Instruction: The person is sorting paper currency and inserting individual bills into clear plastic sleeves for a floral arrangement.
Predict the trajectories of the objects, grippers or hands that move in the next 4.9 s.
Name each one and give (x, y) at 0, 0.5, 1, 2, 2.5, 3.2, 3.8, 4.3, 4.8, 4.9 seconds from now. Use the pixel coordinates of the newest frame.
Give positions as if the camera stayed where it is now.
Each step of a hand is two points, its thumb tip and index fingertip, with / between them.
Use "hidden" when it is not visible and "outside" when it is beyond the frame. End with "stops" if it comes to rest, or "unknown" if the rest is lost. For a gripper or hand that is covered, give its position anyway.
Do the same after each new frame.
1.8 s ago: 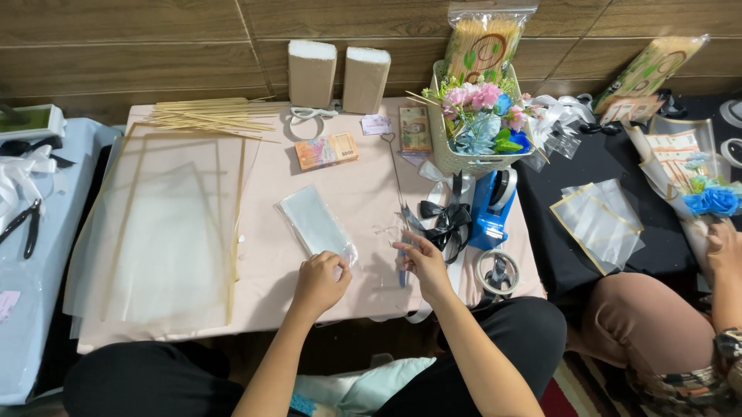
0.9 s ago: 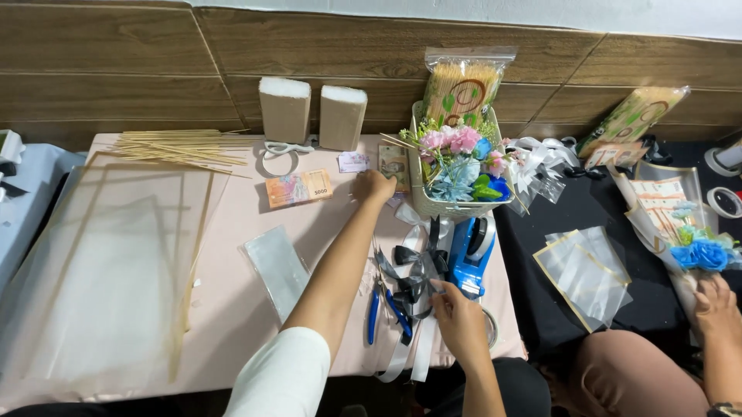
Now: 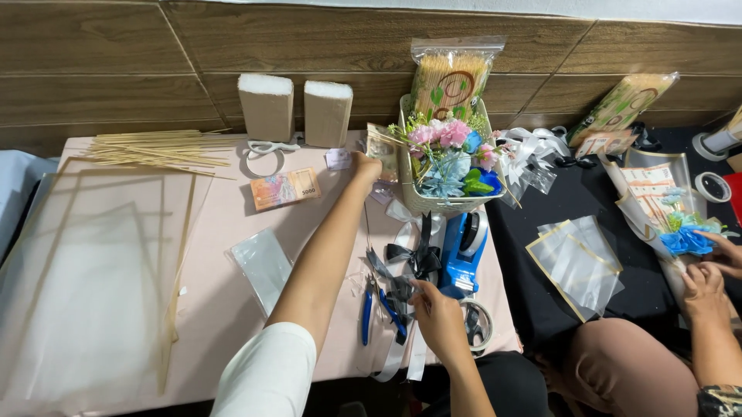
stack of brown-green banknotes: (383, 152) (367, 214) (378, 300) (362, 148) (357, 160) (380, 161) (383, 167) stops
left hand: (375, 167)/(355, 155) (367, 227)/(368, 211) (370, 328)/(358, 285) (362, 163)/(339, 141) (357, 176)/(358, 163) (373, 174)/(365, 153) (327, 181)/(322, 164) (280, 194)/(270, 173) (261, 271)/(242, 252) (259, 292)/(242, 273)
right hand: (417, 297)/(412, 280) (401, 285)/(393, 274) (378, 298)/(378, 285) (396, 296)/(395, 282) (397, 302)/(392, 289) (389, 308)/(385, 294) (378, 313)/(375, 301) (364, 318)/(364, 305) (328, 330)/(335, 311) (325, 332)/(331, 312)

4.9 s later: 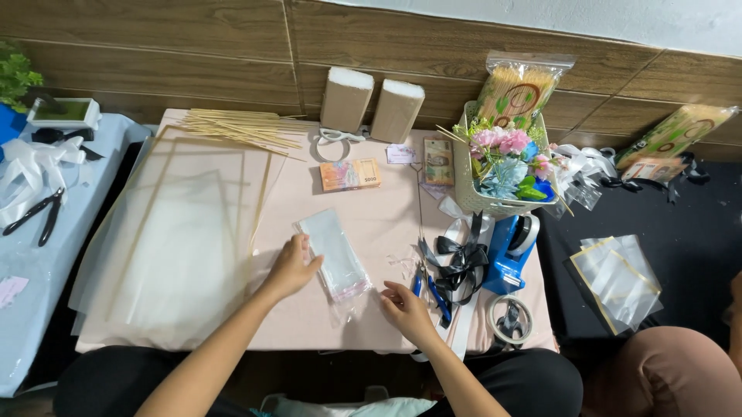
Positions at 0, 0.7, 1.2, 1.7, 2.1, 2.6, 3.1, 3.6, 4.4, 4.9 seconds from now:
pack of clear plastic sleeves: (334, 255) (325, 256) (327, 268) (315, 277) (323, 270) (433, 214) (554, 105) (514, 104) (485, 110) (497, 107)
left hand: (322, 256)/(306, 238) (320, 295)/(318, 282) (321, 301)/(322, 292) (320, 300)/(321, 287) (324, 300)/(325, 287) (305, 278)/(301, 268) stops
right hand: (382, 297)/(385, 283) (352, 279)/(357, 281) (352, 295)/(356, 280) (343, 305)/(342, 293) (341, 301)/(340, 289) (473, 246)/(466, 221) (601, 120)/(588, 103) (559, 99)/(542, 88) (489, 104)/(486, 96) (506, 142)/(515, 122)

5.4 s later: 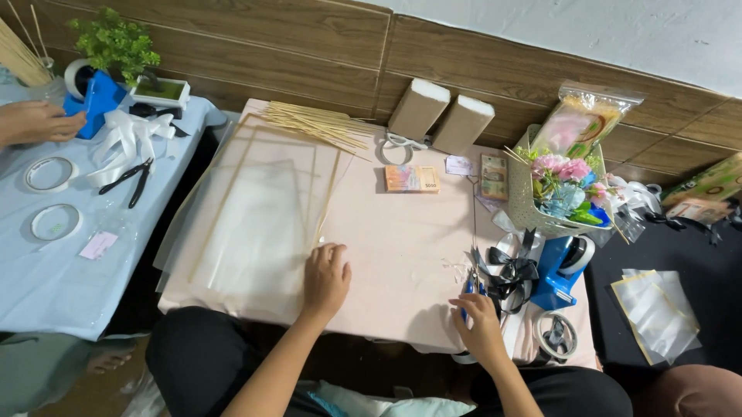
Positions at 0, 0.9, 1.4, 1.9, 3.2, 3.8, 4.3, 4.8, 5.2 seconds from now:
stack of orange banknotes in clear sleeves: (412, 178) (412, 178) (412, 178) (411, 180) (381, 227) (386, 295) (387, 281) (387, 278) (394, 280)
left hand: (346, 263)/(345, 250) (349, 277)/(347, 262) (354, 260)/(355, 250) (391, 191)/(376, 183) (371, 226)/(370, 223) (372, 300)/(371, 280) (377, 297)/(366, 257) (370, 294)/(363, 260) (387, 298)/(387, 262)
right hand: (455, 313)/(451, 302) (467, 301)/(465, 286) (463, 296)/(467, 284) (459, 295)/(467, 284) (457, 295)/(466, 285) (420, 293)/(413, 278) (394, 296)/(422, 263) (399, 296)/(412, 268) (403, 290)/(412, 269)

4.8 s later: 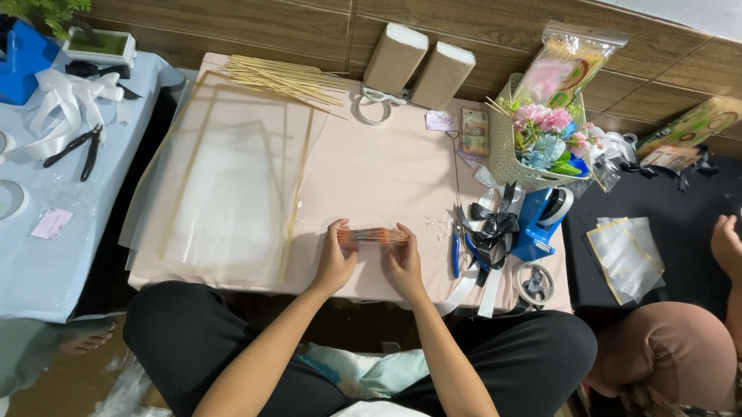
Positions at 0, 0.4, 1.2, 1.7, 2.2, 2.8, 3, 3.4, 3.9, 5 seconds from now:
stack of orange banknotes in clear sleeves: (372, 236) (381, 238) (363, 254) (364, 255) (371, 253) (370, 253) (367, 251) (324, 237) (357, 248) (367, 245)
left hand: (355, 253)/(346, 220) (373, 256)/(371, 219) (371, 252)/(363, 247) (375, 257)/(364, 253) (368, 252)/(363, 247) (369, 252)/(359, 246) (357, 240)/(348, 238) (335, 230)/(325, 232) (366, 239)/(356, 242) (344, 235)/(342, 243)
right hand: (385, 253)/(397, 224) (388, 247)/(397, 226) (367, 263)/(379, 259) (366, 264)/(373, 259) (386, 260)/(386, 260) (383, 257)/(388, 248) (385, 252)/(387, 250) (389, 235)/(418, 212) (357, 256)/(368, 247) (385, 245)/(387, 248)

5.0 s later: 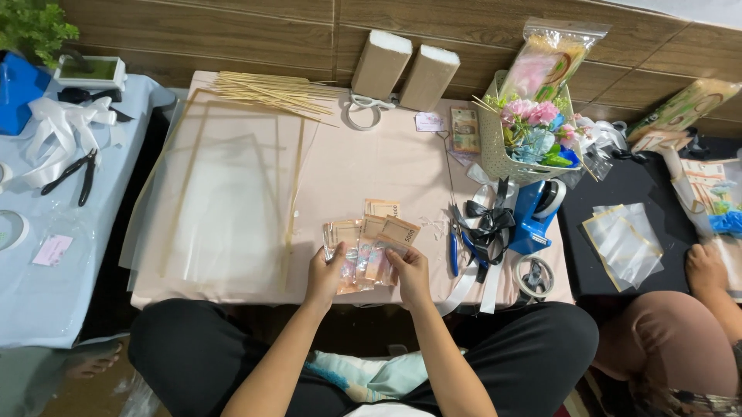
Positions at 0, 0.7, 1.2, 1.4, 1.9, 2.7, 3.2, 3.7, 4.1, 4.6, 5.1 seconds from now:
stack of orange banknotes in clear sleeves: (365, 250) (338, 248) (341, 251) (345, 252) (361, 254) (344, 250) (336, 249) (357, 250) (356, 249) (326, 243) (359, 253)
left hand: (342, 242)/(341, 250) (328, 239)/(329, 250) (333, 239)/(334, 249) (342, 238)/(342, 247) (348, 245)/(349, 249) (336, 241)/(334, 246) (335, 238)/(332, 244) (347, 243)/(345, 242) (339, 244)/(333, 243) (314, 237)/(312, 236) (346, 240)/(344, 238)
right hand: (383, 250)/(385, 252) (396, 236)/(396, 232) (395, 236)/(420, 214) (365, 253)/(372, 244) (371, 260)/(377, 256) (391, 239)/(391, 238) (384, 245)/(400, 230) (370, 260)/(382, 270) (369, 255)/(374, 261) (393, 240)/(435, 224) (359, 260)/(368, 259)

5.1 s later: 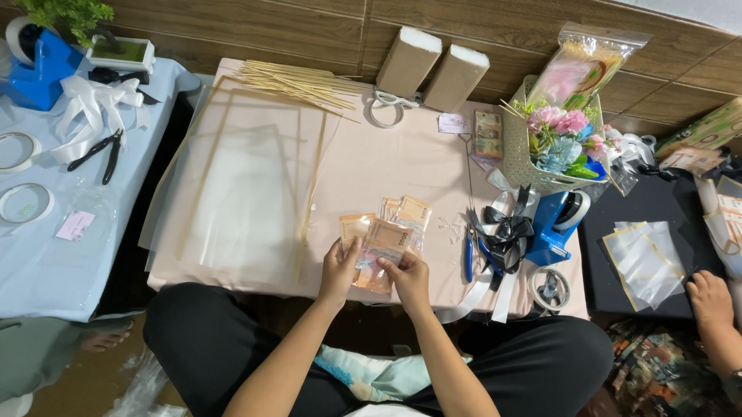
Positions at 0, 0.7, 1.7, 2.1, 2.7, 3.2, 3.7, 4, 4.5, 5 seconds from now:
stack of orange banknotes in clear sleeves: (374, 251) (382, 246) (402, 238) (404, 235) (404, 234) (405, 232) (423, 224) (413, 243) (401, 243) (406, 244)
left hand: (363, 237)/(360, 235) (379, 247)/(366, 240) (359, 241)/(362, 241) (372, 249)/(367, 236) (402, 229)/(382, 223) (406, 235)/(385, 224) (395, 234)/(406, 222) (397, 247)/(412, 226) (389, 259)/(371, 226) (389, 260)/(380, 229)
right hand: (374, 258)/(382, 257) (397, 248)/(403, 245) (405, 246)/(408, 238) (414, 249)/(436, 234) (414, 246)/(431, 226) (418, 244)/(431, 227) (423, 249)/(441, 222) (412, 258)/(417, 229) (408, 258)/(418, 231) (422, 259)/(459, 227)

